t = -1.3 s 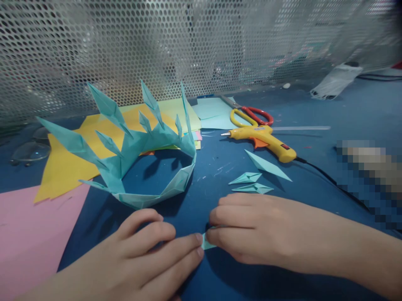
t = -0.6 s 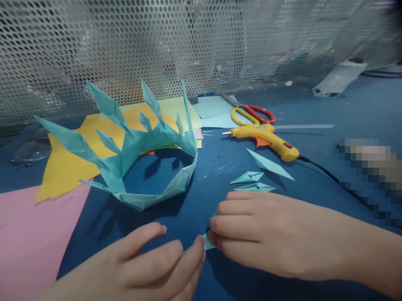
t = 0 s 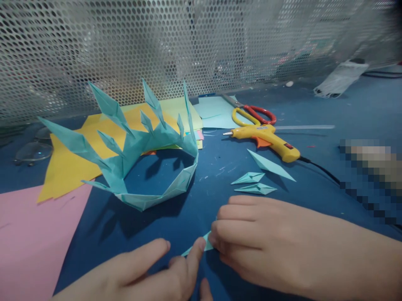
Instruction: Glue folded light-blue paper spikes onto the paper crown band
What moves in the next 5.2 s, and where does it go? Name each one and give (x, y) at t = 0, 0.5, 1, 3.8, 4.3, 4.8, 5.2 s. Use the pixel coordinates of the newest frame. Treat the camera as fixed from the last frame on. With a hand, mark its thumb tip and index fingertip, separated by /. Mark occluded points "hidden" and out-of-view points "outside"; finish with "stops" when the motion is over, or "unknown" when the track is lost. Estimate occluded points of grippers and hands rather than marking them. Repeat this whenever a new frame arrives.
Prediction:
yellow hot glue gun: (262, 137) (262, 137) (262, 137) (260, 133) (259, 132) (321, 118) (323, 210)
large light-blue paper spike: (206, 243) (208, 244) hidden hidden (158, 215) (147, 219) (148, 217)
right hand: (223, 254)/(237, 263) (215, 244)/(220, 245) (217, 231)/(221, 244) (255, 133)/(278, 140) (254, 142)/(270, 141) (263, 148)/(285, 149) (250, 185)/(274, 185)

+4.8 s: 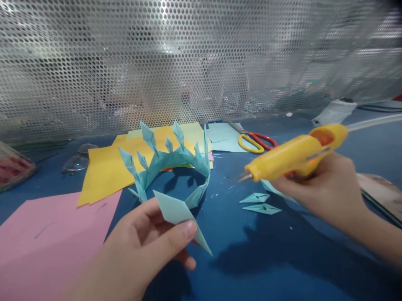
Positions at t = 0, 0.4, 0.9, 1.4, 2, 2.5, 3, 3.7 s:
yellow hot glue gun: (301, 156) (306, 218) (300, 222) (295, 224) (294, 226) (298, 228) (301, 230) (280, 218)
left hand: (199, 219)/(194, 224) (203, 211)/(178, 258) (200, 211)/(191, 225) (200, 218)/(190, 227) (193, 214)/(188, 230) (193, 211)/(186, 223) (198, 211)/(189, 225) (201, 223)/(174, 258)
right hand: (266, 172)/(284, 174) (257, 201)/(276, 203) (252, 214)/(273, 214) (257, 212)/(263, 212) (273, 215)/(267, 212) unknown

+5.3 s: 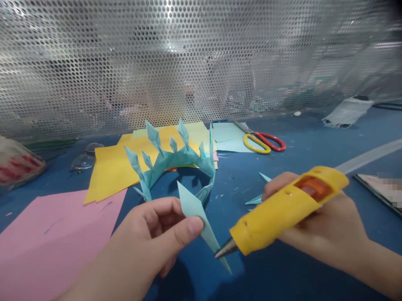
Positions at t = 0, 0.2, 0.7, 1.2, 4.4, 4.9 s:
yellow hot glue gun: (289, 209) (292, 209) (287, 210) (284, 212) (272, 152) (272, 152)
large light-blue paper spike: (199, 220) (198, 219) (200, 223) hidden (159, 191) (161, 191)
left hand: (209, 214)/(191, 240) (206, 207)/(195, 231) (207, 214)/(181, 246) unknown
right hand: (266, 210)/(268, 207) (261, 210)/(269, 210) (259, 210)/(264, 205) (262, 211)/(263, 207) (265, 158)/(277, 167) (266, 160)/(277, 168)

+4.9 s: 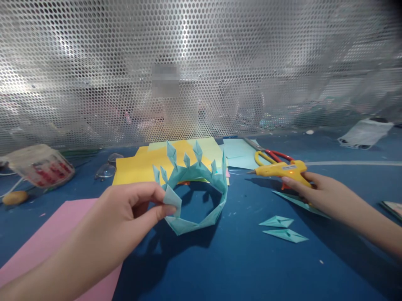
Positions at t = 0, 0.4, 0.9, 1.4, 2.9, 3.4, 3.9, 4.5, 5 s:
large light-blue paper spike: (173, 203) (174, 203) (174, 204) (174, 206) (175, 211) (166, 211) stops
light-blue paper crown: (193, 196) (193, 196) (193, 197) (193, 197) (199, 204) stops
small light-blue paper spike: (278, 222) (278, 222) (278, 222) (278, 222) (278, 222) (278, 222) (278, 222) (285, 224) (267, 257)
small light-blue paper spike: (287, 236) (287, 236) (287, 236) (287, 236) (287, 236) (287, 236) (287, 236) (291, 232) (302, 259)
right hand: (280, 178)/(292, 187) (279, 179)/(292, 188) (280, 179)/(294, 188) (280, 179)/(293, 188) (279, 179)/(292, 189) (280, 181)/(289, 187) (279, 173)/(279, 179) (276, 175)/(276, 179) (277, 175)/(278, 175)

